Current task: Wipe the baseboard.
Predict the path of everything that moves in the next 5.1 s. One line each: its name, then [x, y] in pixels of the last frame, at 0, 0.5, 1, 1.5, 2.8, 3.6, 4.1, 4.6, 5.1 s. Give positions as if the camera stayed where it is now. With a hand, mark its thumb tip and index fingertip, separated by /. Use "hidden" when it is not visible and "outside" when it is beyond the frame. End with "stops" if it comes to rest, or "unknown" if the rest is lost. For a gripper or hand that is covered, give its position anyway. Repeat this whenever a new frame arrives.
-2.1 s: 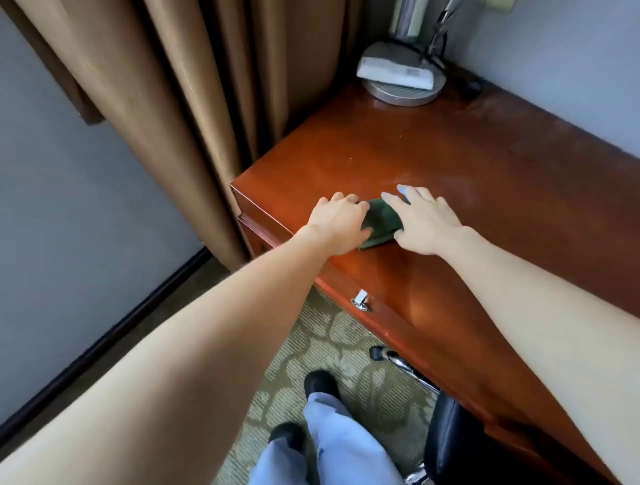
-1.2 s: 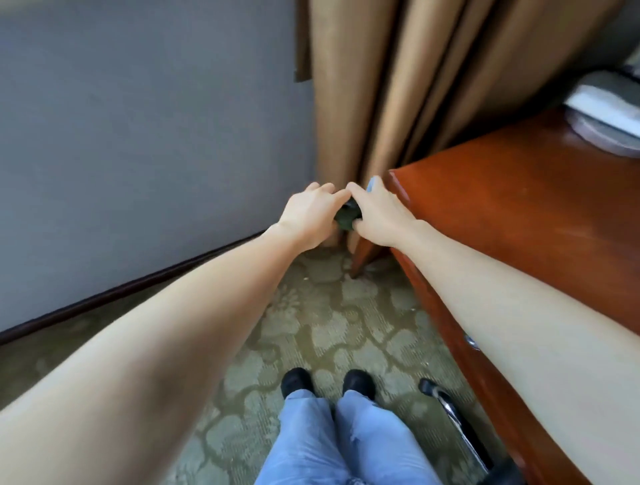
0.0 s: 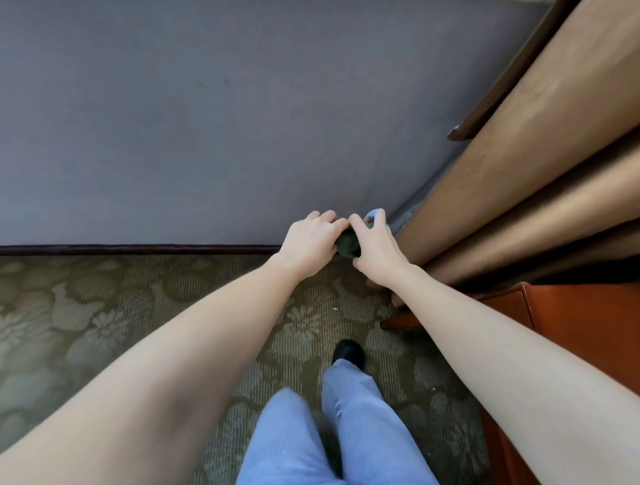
dark green cloth: [348, 242] [340, 251] [345, 260] [358, 253] [394, 254] [375, 253] [374, 253] [375, 250] [363, 250]
left hand: [332, 234]/[341, 221] [321, 255]/[327, 247] [330, 265]/[334, 259] [348, 256]/[348, 255] [384, 257]/[382, 259] [367, 254]/[365, 257] [365, 254]/[365, 254] [366, 251]/[364, 254] [355, 251]/[354, 252]
right hand: [358, 256]/[350, 231] [344, 258]/[340, 241] [347, 265]/[343, 252] [364, 258]/[362, 249] [396, 248]/[400, 244] [379, 254]/[379, 244] [380, 256]/[378, 247] [380, 250]/[379, 242] [369, 251]/[367, 243]

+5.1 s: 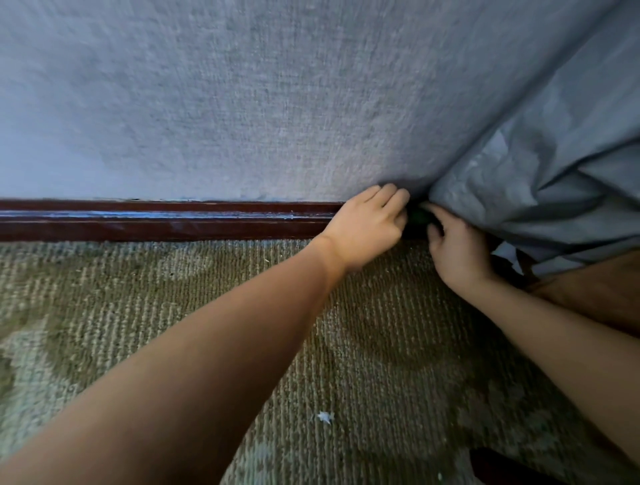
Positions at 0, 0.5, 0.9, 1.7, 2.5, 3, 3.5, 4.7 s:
dark green cloth: [417, 217] [403, 224] [397, 225] [390, 223] [397, 220] [390, 219] [364, 233] [343, 248]
left hand: [395, 216]/[387, 224] [382, 230]/[376, 234] [375, 231]/[369, 236] [359, 234]/[362, 229] [373, 224]/[366, 225] [363, 224]/[358, 228] [333, 236]/[332, 240] [300, 264]/[307, 260]
right hand: [429, 223]/[422, 199] [421, 239]/[410, 218] [414, 237]/[406, 222] [404, 237]/[396, 208] [410, 223]/[403, 201] [406, 227]/[398, 200] [382, 241]/[369, 214] [350, 246]/[349, 234]

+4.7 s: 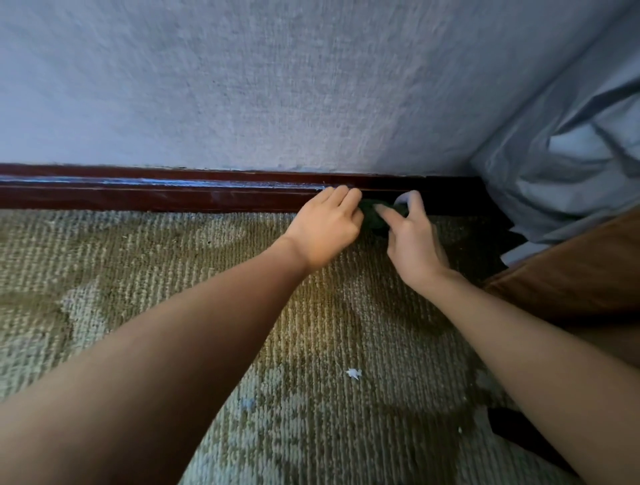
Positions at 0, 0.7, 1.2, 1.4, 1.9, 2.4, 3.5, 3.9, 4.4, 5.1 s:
dark green cloth: [372, 217] [378, 205] [365, 221] [359, 217] [344, 193] [344, 194] [348, 188] [346, 191] [346, 195] [335, 212]
left hand: [331, 232]/[337, 228] [354, 200]/[348, 208] [335, 231]/[336, 233] [334, 221]/[332, 227] [321, 194]/[316, 195] [313, 198]/[313, 196] [314, 197]/[317, 190] [324, 189]/[320, 188] [325, 190]/[321, 190] [304, 214]/[305, 212]
right hand: [378, 216]/[377, 205] [391, 215]/[385, 203] [374, 213]/[380, 213] [368, 208]/[378, 208] [356, 186]/[362, 181] [358, 195]/[359, 185] [368, 204]/[355, 172] [362, 202]/[355, 178] [360, 203]/[357, 183] [349, 214]/[351, 201]

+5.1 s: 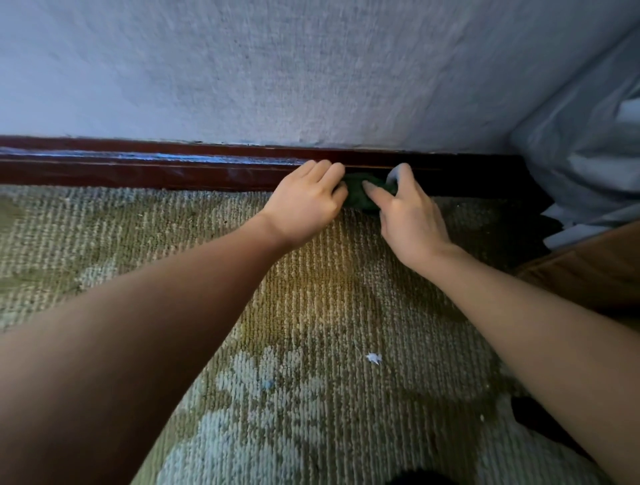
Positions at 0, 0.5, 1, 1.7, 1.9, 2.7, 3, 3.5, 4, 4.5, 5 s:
dark green cloth: [358, 192] [353, 178] [344, 196] [336, 202] [328, 197] [322, 169] [322, 172] [323, 184] [328, 173] [324, 176] [317, 190]
left hand: [325, 193]/[327, 191] [324, 180]/[323, 180] [320, 197]/[315, 203] [313, 210]/[310, 212] [303, 199]/[301, 202] [294, 172]/[293, 173] [297, 171]/[296, 173] [286, 192]/[288, 187] [289, 180]/[293, 176] [276, 185]/[283, 178] [278, 199]/[276, 197]
right hand: [373, 194]/[374, 180] [370, 173]/[370, 163] [352, 181]/[366, 186] [344, 191]/[359, 195] [338, 182]/[355, 187] [335, 157]/[352, 157] [335, 168]/[341, 156] [335, 177]/[341, 166] [343, 166]/[347, 154] [342, 174]/[339, 160] [325, 175]/[342, 177]

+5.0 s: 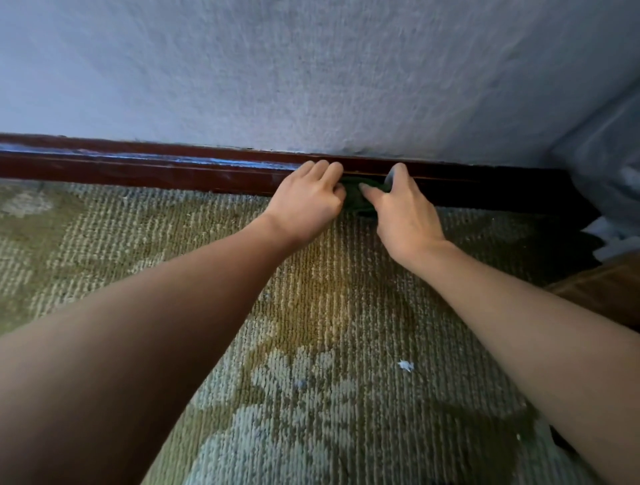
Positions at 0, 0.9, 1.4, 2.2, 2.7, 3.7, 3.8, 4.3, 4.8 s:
dark green cloth: [357, 197] [354, 203] [362, 210] [365, 184] [333, 206] [330, 200] [330, 207] [338, 182] [317, 182]
left hand: [319, 204]/[317, 202] [328, 206]/[327, 209] [325, 218]/[330, 213] [323, 185]/[332, 177] [293, 212]/[298, 204] [299, 193]/[305, 185] [300, 198]/[304, 190] [305, 172]/[315, 161] [284, 173]/[293, 166]
right hand: [366, 183]/[382, 185] [365, 190]/[381, 191] [373, 200]/[388, 200] [383, 188]/[379, 169] [350, 202]/[353, 191] [345, 193]/[349, 182] [345, 200]/[348, 189] [355, 176]/[359, 166] [339, 183]/[336, 165]

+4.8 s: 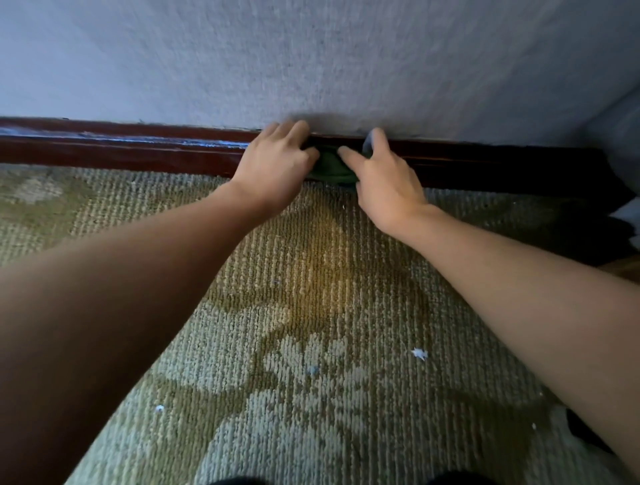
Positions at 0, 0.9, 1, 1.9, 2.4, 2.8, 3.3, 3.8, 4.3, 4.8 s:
dark green cloth: [330, 165] [345, 165] [334, 166] [375, 169] [332, 178] [318, 150] [318, 154] [317, 162] [315, 159] [315, 164]
left hand: [296, 156]/[304, 148] [307, 161]/[308, 162] [297, 156]/[302, 151] [342, 169]/[342, 171] [295, 173]/[294, 175] [284, 148]/[284, 141] [278, 151]/[290, 138] [275, 161]/[285, 153] [270, 157]/[281, 147] [281, 155]/[292, 141]

